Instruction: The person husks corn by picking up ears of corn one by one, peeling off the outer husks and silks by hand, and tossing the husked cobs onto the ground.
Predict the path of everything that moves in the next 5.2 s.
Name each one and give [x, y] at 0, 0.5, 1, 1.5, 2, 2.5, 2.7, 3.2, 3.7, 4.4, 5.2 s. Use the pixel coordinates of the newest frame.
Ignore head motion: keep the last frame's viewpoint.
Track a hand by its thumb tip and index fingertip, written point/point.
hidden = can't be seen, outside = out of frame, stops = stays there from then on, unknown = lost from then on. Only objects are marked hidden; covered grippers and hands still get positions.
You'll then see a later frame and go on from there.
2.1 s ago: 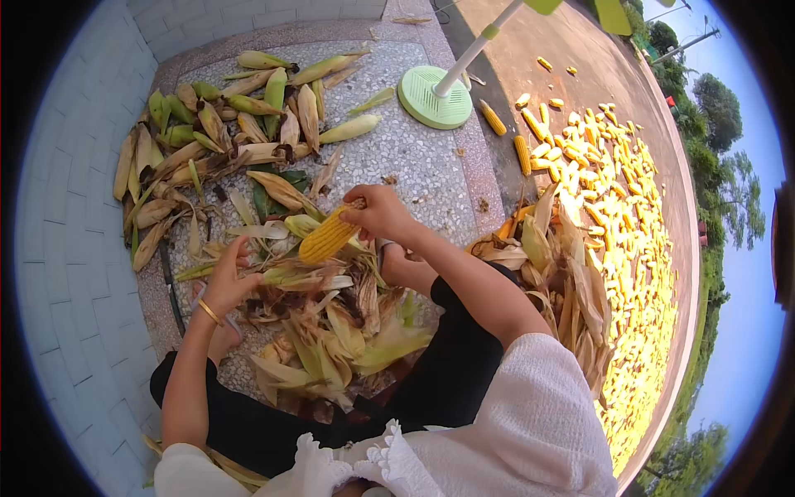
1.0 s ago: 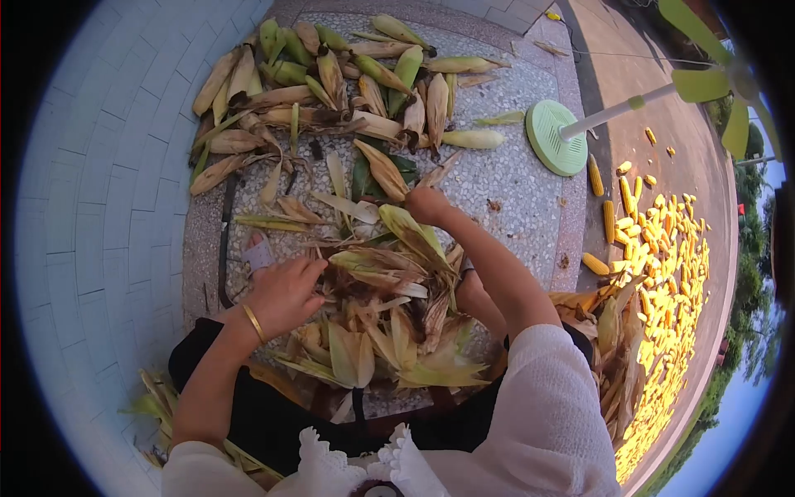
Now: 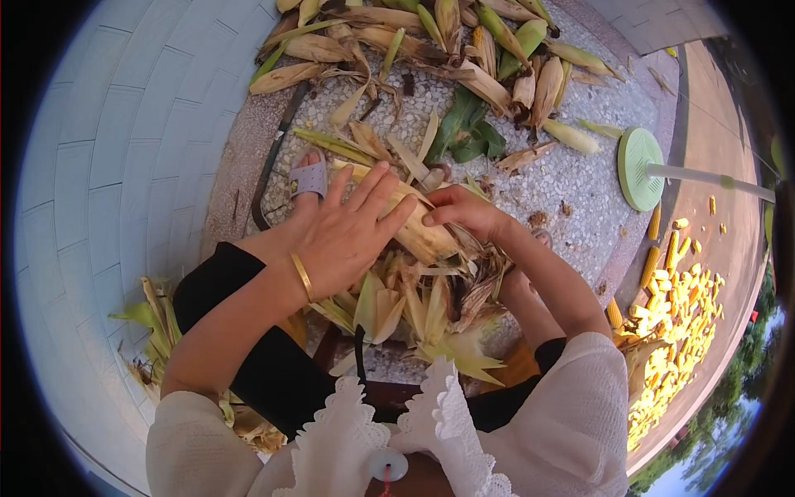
blunt ear of corn with tan husk: [407, 220] [430, 211] [486, 218] [477, 204] [362, 133] [466, 201] [497, 231] [488, 196] [398, 141] [450, 181] [435, 188]
left hand: [377, 241]/[406, 193] [442, 256]/[439, 191] [484, 271]/[473, 180] [473, 148]/[497, 154] [311, 58]/[348, 62] [495, 235]/[475, 163] [496, 275]/[499, 199] [527, 244]/[506, 175] [445, 157]/[408, 95] [473, 181]/[457, 140] [460, 174]/[450, 159]
right hand: [427, 213]/[420, 216] [547, 209]/[534, 204] [537, 214]/[537, 238] [545, 209]/[543, 192] [463, 349]/[467, 340] [529, 267]/[546, 205] [550, 235]/[547, 206] [571, 197]/[565, 195] [602, 197]/[625, 181] [460, 242]/[481, 201] [453, 260]/[474, 245]

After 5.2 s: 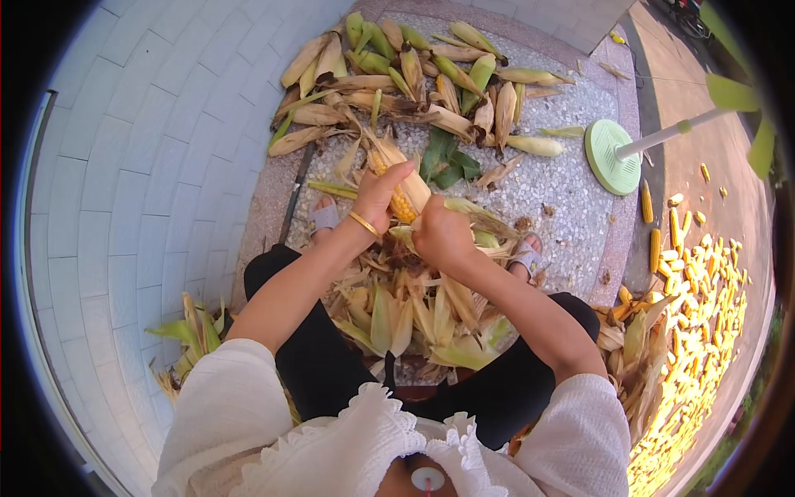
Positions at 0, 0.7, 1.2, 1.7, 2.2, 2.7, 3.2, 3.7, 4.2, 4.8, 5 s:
blunt ear of corn with tan husk: [399, 181] [348, 189] [418, 204] [401, 197] [345, 161] [420, 208] [353, 163] [465, 214] hidden hidden hidden
bunch of dry corn husks: hidden [451, 206] [397, 300] stops
left hand: [407, 164]/[404, 159] [360, 183]/[360, 164] [437, 241]/[408, 179] [402, 173]/[414, 171] [341, 139]/[350, 137] [427, 200]/[428, 164] [342, 129]/[355, 139] [453, 201]/[458, 198] [425, 198]/[420, 181] [395, 209]/[395, 185] [395, 207]/[393, 184]
right hand: [421, 229]/[433, 214] [468, 239]/[477, 214] [429, 212]/[442, 205] [452, 187]/[450, 186] [419, 327]/[407, 294] [447, 203]/[450, 210] [402, 286]/[408, 276] [465, 217]/[464, 212] [649, 249]/[640, 252] [477, 126]/[477, 129] [487, 139]/[484, 142]

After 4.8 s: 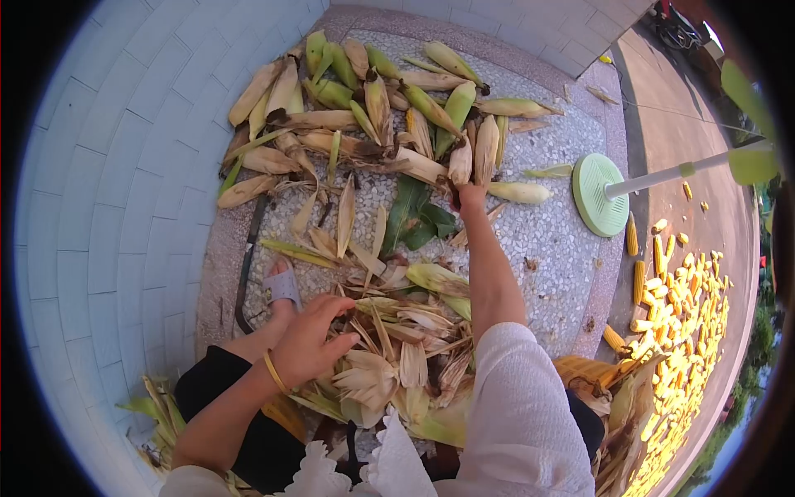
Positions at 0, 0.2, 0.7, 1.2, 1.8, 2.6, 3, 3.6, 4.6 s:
ear of corn with pale dry husk: [461, 163] [452, 180] [377, 409] [385, 382] [395, 396] [253, 314] [260, 290] [353, 321] [526, 282]
left hand: [353, 338]/[352, 304] [353, 341]/[348, 307] [411, 376]/[412, 338] [404, 346]/[400, 327] [381, 323]/[384, 318] [213, 214]/[222, 212] [191, 217]/[207, 210] [314, 266]/[328, 272] [275, 250]/[291, 263]
right hand: [455, 178]/[454, 180] [468, 204]/[465, 208] [450, 360]/[434, 340] [416, 341]/[421, 334] [428, 318]/[417, 321] [352, 455]/[346, 447] [432, 420]/[423, 386] [389, 367]/[403, 321] [610, 251]/[582, 249]

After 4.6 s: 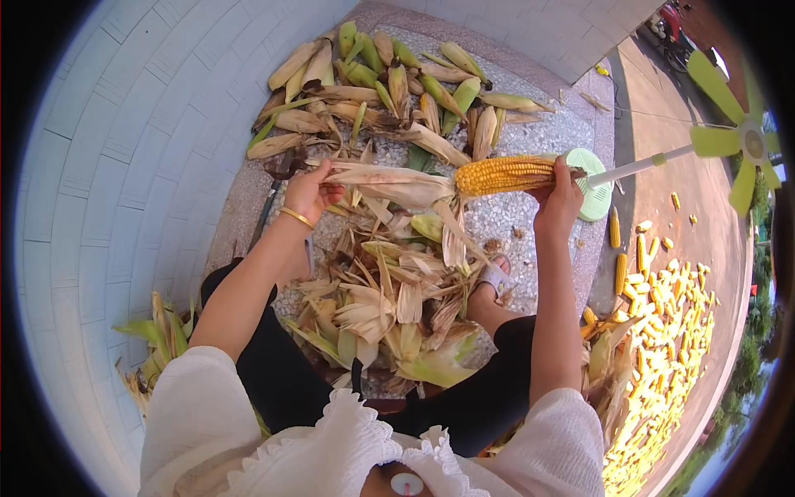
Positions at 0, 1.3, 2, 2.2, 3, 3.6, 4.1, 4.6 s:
ear of corn with pale dry husk: [503, 175] [440, 216] [383, 142] [414, 159] [406, 207] [404, 186] [357, 142] [449, 247]
bunch of dry corn husks: hidden hidden hidden hidden hidden [404, 285] [392, 309] [408, 306]
left hand: [326, 158]/[334, 171] [428, 208]/[448, 209] [361, 135]/[394, 143] [423, 176]/[429, 164] [416, 195]/[415, 212] [413, 174]/[412, 182] [368, 138]/[362, 140] [427, 266]/[444, 225]
right hand: [559, 159]/[542, 163] [472, 180]/[478, 198] [446, 258]/[452, 246] [423, 225]/[429, 216] [392, 273]/[408, 260] [397, 247]/[416, 254] [391, 328]/[395, 295] [489, 245]/[482, 237]

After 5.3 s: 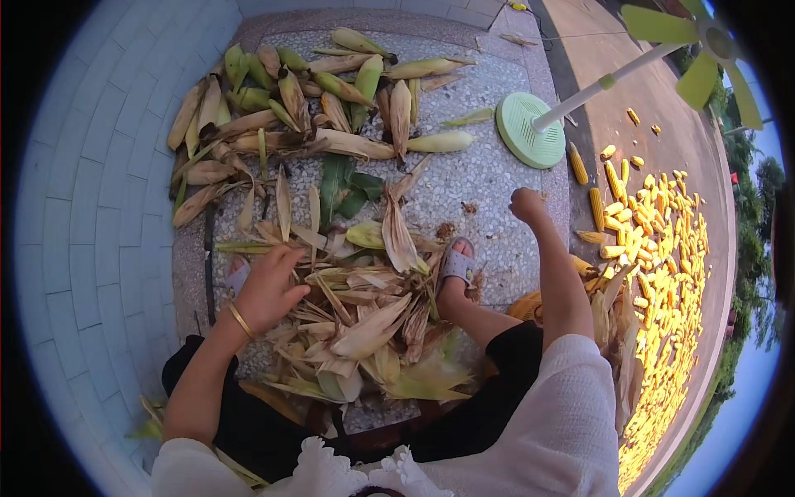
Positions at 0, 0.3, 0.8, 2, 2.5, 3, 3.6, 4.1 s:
ear of corn with pale green husk: [440, 142] [438, 141] [418, 209] [303, 279] [284, 296] [289, 294] [300, 278] [238, 274]
left hand: [302, 291]/[299, 253] [284, 290]/[282, 253] [285, 292]/[283, 258] [318, 283]/[303, 234] [262, 225]/[287, 221] [240, 197]/[264, 201] [260, 180]/[282, 195] [213, 212]/[225, 218]
right hand: [516, 204]/[516, 204] [431, 147]/[429, 141] [410, 206]/[421, 204] [322, 233]/[318, 244] [289, 233]/[292, 248] [269, 268]/[287, 263] [268, 190]/[266, 216] [231, 329]/[249, 335]

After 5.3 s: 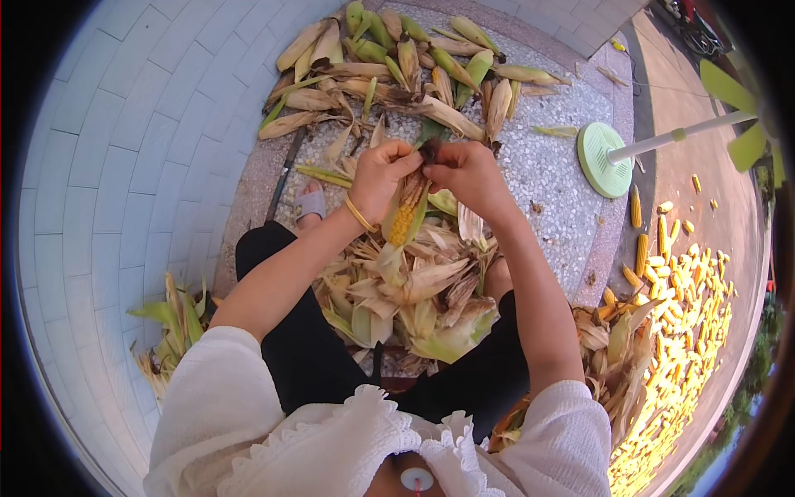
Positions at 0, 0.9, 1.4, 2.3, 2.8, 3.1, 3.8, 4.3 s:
ear of corn with pale green husk: [405, 214] [473, 148] [490, 151] [334, 121] [400, 190] [412, 178] [389, 156] [397, 160]
left hand: [420, 156]/[420, 157] [273, 114]/[278, 112] [330, 119]/[327, 124] [299, 90]/[317, 94] [430, 179]/[421, 156] [432, 194]/[417, 162] [410, 143]/[402, 120] [420, 154]/[409, 122]
right hand: [426, 168]/[437, 174] [554, 138]/[551, 133] [530, 145]/[526, 143] [531, 155]/[525, 155] [402, 148]/[431, 149] [433, 134]/[436, 160] [394, 183]/[406, 169] [412, 185]/[422, 180]

